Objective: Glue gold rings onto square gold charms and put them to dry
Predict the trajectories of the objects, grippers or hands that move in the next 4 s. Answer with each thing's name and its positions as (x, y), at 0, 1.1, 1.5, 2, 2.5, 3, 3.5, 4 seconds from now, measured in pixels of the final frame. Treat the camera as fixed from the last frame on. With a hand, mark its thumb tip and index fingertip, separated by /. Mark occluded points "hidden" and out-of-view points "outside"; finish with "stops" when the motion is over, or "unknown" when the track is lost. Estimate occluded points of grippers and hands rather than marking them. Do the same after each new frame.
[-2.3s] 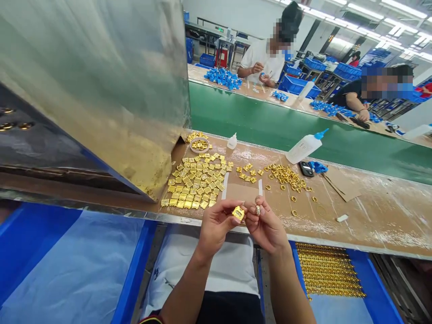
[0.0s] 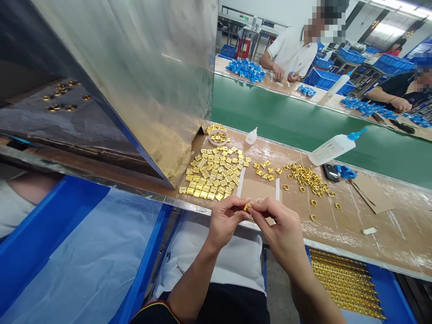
square gold charm: (246, 208) (265, 228) (255, 219) (232, 216) (229, 218) (227, 212) (229, 210) (228, 208)
gold ring: (249, 206) (265, 220) (258, 217) (233, 211) (232, 214) (231, 212) (233, 209) (232, 208)
left hand: (252, 213)/(250, 202) (263, 222)/(267, 227) (257, 223)/(255, 216) (232, 203)/(237, 215) (231, 196)/(229, 219) (232, 193)/(227, 214) (234, 196)/(229, 210) (232, 199)/(227, 205)
right hand: (249, 205)/(249, 216) (266, 223)/(259, 224) (258, 220)/(253, 220) (239, 208)/(234, 210) (235, 209)/(233, 218) (239, 217)/(231, 218) (240, 213)/(232, 216) (239, 209)/(232, 215)

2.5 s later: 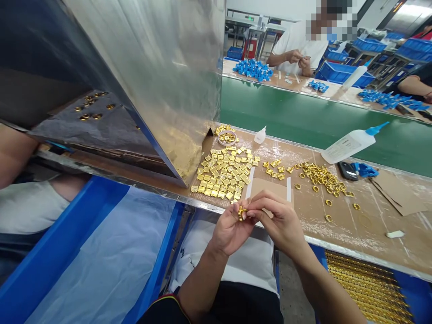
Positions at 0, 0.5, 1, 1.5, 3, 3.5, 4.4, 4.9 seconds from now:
square gold charm: (240, 214) (237, 210) (240, 208) (238, 206) (246, 220) (242, 224) stops
gold ring: (243, 211) (242, 209) (244, 206) (243, 205) (255, 219) (252, 223) (248, 225) (246, 226)
left hand: (242, 193)/(240, 215) (242, 191)/(238, 211) (244, 194)/(240, 207) (242, 198)/(237, 202) (249, 201)/(253, 215) (246, 220)/(252, 218) (244, 222)/(245, 233) (244, 224)/(247, 229)
right hand: (246, 206)/(244, 215) (250, 214)/(242, 215) (251, 210)/(243, 213) (249, 206)/(243, 212) (251, 219)/(242, 200) (247, 226)/(236, 211) (245, 230)/(237, 208) (246, 233)/(239, 211)

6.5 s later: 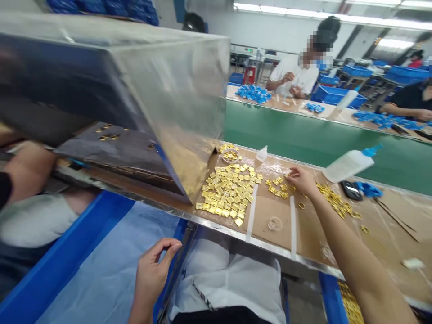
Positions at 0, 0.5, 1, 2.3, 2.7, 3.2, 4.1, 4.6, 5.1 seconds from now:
left hand: (180, 239)/(180, 246) (148, 158)/(154, 156) (197, 215)/(206, 210) (270, 228)/(268, 222) (271, 231)/(269, 225) stops

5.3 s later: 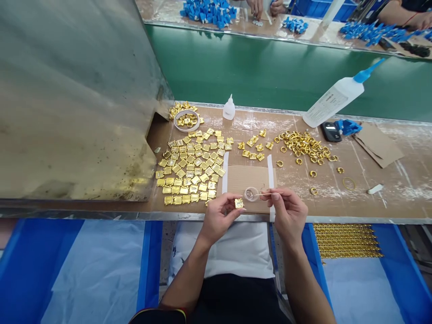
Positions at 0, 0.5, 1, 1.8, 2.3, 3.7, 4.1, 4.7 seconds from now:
thin glue applicator stick: (264, 194) (249, 204) stops
right hand: (272, 191)/(268, 193) (254, 200)/(249, 201) (252, 200)/(247, 202) (252, 200)/(247, 201) (252, 201)/(247, 202) (259, 200)/(253, 200) (253, 200)/(248, 201) (253, 200)/(248, 200)

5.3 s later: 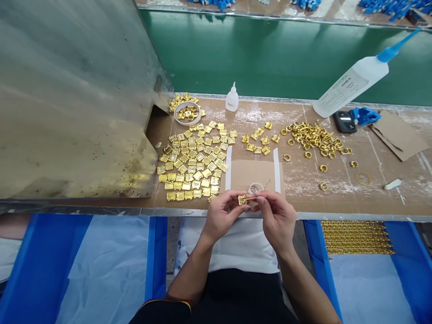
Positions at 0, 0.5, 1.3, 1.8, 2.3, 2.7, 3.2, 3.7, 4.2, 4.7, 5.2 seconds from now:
thin glue applicator stick: (252, 199) (252, 199) (253, 200) (253, 200) (258, 187) (260, 188) (264, 187) (261, 195) (253, 200) stops
right hand: (259, 196)/(253, 196) (259, 197)/(253, 198) (259, 199)/(253, 199) (259, 200)/(250, 200) (264, 186)/(256, 190) (267, 185)/(259, 190) (272, 184)/(266, 186) (271, 191)/(266, 193) (260, 196)/(255, 198) (259, 196)/(253, 197) (258, 196)/(252, 196)

